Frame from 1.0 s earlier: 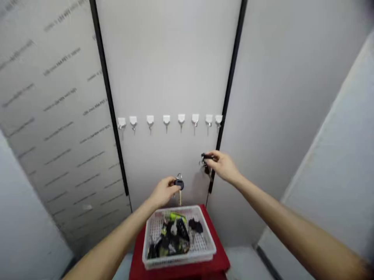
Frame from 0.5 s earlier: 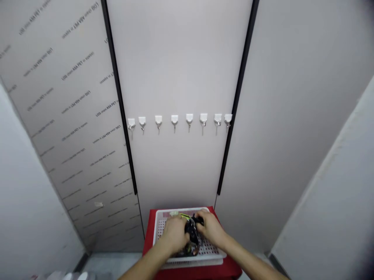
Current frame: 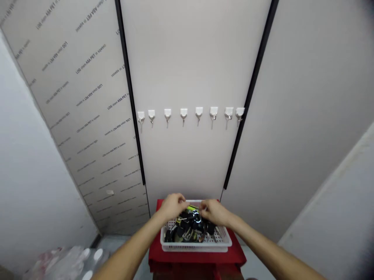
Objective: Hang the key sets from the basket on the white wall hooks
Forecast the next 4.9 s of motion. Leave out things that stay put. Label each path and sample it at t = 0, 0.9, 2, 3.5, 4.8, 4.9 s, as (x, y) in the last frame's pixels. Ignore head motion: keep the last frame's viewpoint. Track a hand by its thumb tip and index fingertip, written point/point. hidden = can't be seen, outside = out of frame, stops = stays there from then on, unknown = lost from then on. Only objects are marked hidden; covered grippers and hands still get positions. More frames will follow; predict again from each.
black-headed keys on silver chain clip: hidden hidden (187, 226) (140, 140) (143, 140) (143, 140)
left hand: (189, 203)/(186, 206) (170, 154)/(175, 175) (187, 228)/(188, 225) (140, 124)/(139, 129) (162, 187)/(163, 184) (172, 203)/(174, 201)
right hand: (201, 212)/(202, 215) (193, 153)/(189, 172) (193, 213)/(194, 217) (139, 131)/(140, 135) (186, 203)/(182, 199) (186, 207)/(180, 202)

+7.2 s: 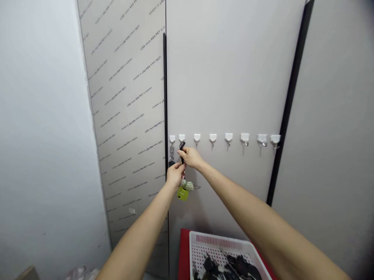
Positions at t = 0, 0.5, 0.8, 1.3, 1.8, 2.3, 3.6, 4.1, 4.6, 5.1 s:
small bunch of black-headed keys: hidden hidden hidden hidden (213, 264) (208, 251) (201, 187) (198, 156) (197, 150) (197, 154)
left hand: (187, 164)/(185, 169) (188, 167)/(187, 171) (183, 169)/(184, 167) (185, 190)/(184, 183) (210, 271)/(215, 258) (203, 251)/(207, 250) (203, 180)/(205, 183) (197, 150)/(197, 153) (197, 143)/(198, 144) (194, 153)/(195, 150)
right hand: (177, 151)/(180, 158) (180, 155)/(182, 158) (196, 197)/(193, 193) (218, 268)/(213, 262) (225, 274)/(221, 275) (228, 265)/(226, 269) (205, 183)/(203, 178) (207, 155)/(206, 157) (200, 146)/(200, 148) (205, 152)/(203, 155)

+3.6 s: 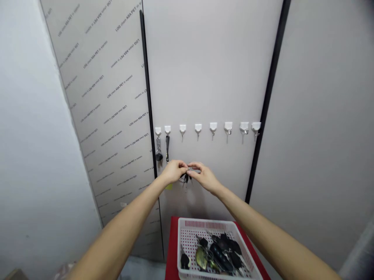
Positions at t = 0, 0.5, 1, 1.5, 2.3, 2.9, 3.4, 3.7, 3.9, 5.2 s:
small bunch of black-headed keys: (186, 177) (182, 147) (182, 141) (182, 145) stops
key ring with brass-green charm: (202, 257) (202, 257) (202, 257) (202, 257) (210, 257) (202, 204) (199, 149) (199, 149) (198, 151) (198, 152)
black car fob with leather strap: (220, 255) (220, 255) (220, 255) (220, 255) (220, 255) (220, 255) (220, 255) (220, 255) (220, 255) (211, 234)
left hand: (186, 170)/(189, 172) (181, 141)/(181, 143) (182, 134)/(183, 135) (178, 144)/(180, 141) (205, 255)/(206, 255) (200, 189)/(199, 193) (198, 135)/(198, 135) (196, 137)/(196, 137) (196, 137)/(196, 138) (204, 238)/(202, 232)
right hand: (188, 173)/(187, 168) (190, 145)/(190, 147) (184, 136)/(184, 138) (189, 143)/(189, 146) (210, 251)/(209, 253) (203, 189)/(204, 193) (202, 134)/(200, 137) (199, 137)/(199, 141) (200, 138)/(199, 142) (223, 240)/(218, 238)

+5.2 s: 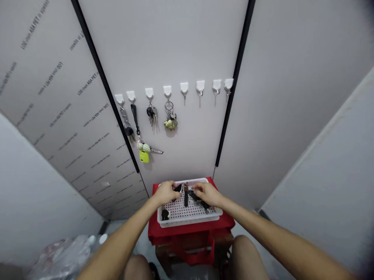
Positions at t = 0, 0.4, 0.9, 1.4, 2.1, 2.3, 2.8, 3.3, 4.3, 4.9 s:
black car fob with leather strap: (182, 191) (182, 179) (188, 137) (187, 128) stops
ring of black and silver keys: hidden hidden hidden hidden (205, 203) (202, 199) (205, 195) (200, 131) (199, 110) (199, 110)
left hand: (179, 195)/(177, 191) (180, 192)/(180, 187) (191, 153)/(189, 150) (190, 139)/(188, 138) (189, 141)/(183, 138) (189, 140)/(182, 136) (189, 142)/(183, 137) (203, 135)/(205, 136) (198, 146)/(198, 142) (190, 198)/(196, 194)
right hand: (195, 193)/(191, 192) (188, 168)/(186, 173) (186, 120)/(187, 126) (188, 111)/(189, 114) (198, 178)/(196, 175) (204, 206)/(201, 200) (200, 190)/(201, 192) (203, 122)/(204, 124) (204, 145)/(202, 144) (202, 188)/(202, 191)

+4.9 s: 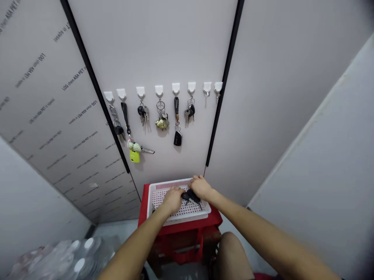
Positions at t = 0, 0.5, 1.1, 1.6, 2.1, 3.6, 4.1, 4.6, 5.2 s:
bunch of large black-headed keys: (192, 194) (193, 167) (207, 100) (205, 109) stops
black keys on small ring: (185, 195) (185, 195) (185, 195) (185, 195) (179, 197) (218, 105) (215, 108) stops
left hand: (180, 198)/(186, 193) (193, 171)/(191, 160) (208, 108)/(204, 101) (197, 128)/(194, 120) (167, 195)/(170, 191) (217, 125)/(213, 118) (176, 157)/(173, 150) (150, 135)/(124, 109) (120, 122)/(96, 112)
right hand: (192, 187)/(192, 190) (197, 160)/(195, 161) (213, 91)/(211, 90) (215, 103)/(211, 99) (178, 196)/(178, 195) (221, 97)/(221, 101) (200, 144)/(197, 142) (166, 137)/(181, 102) (144, 117)/(149, 111)

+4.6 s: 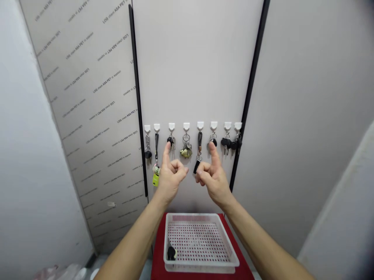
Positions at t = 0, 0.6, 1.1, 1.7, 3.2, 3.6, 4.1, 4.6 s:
black-headed keys on silver chain clip: (148, 151) (148, 151) (147, 146) (141, 134) (144, 118) (145, 129) (189, 207) hidden
key set with neon yellow tag and black strap: (157, 170) (157, 170) (153, 169) (138, 147) (151, 138) (149, 156) (190, 225) (182, 233)
small bunch of black-headed keys: (172, 142) (172, 142) (171, 142) (166, 132) (182, 160) (190, 183) (200, 226) (210, 235)
left hand: (188, 167)/(167, 144) (155, 150)/(139, 141) (151, 153)/(148, 151) (143, 128)/(141, 128) (147, 120)/(144, 117) (155, 130)/(152, 126) (190, 215)/(189, 201) (206, 241)/(210, 230)
right hand: (200, 171)/(212, 144) (175, 148)/(178, 142) (174, 141)/(174, 143) (171, 124)/(169, 127) (187, 151)/(188, 154) (194, 173)/(196, 176) (204, 217)/(203, 222) (213, 235)/(208, 238)

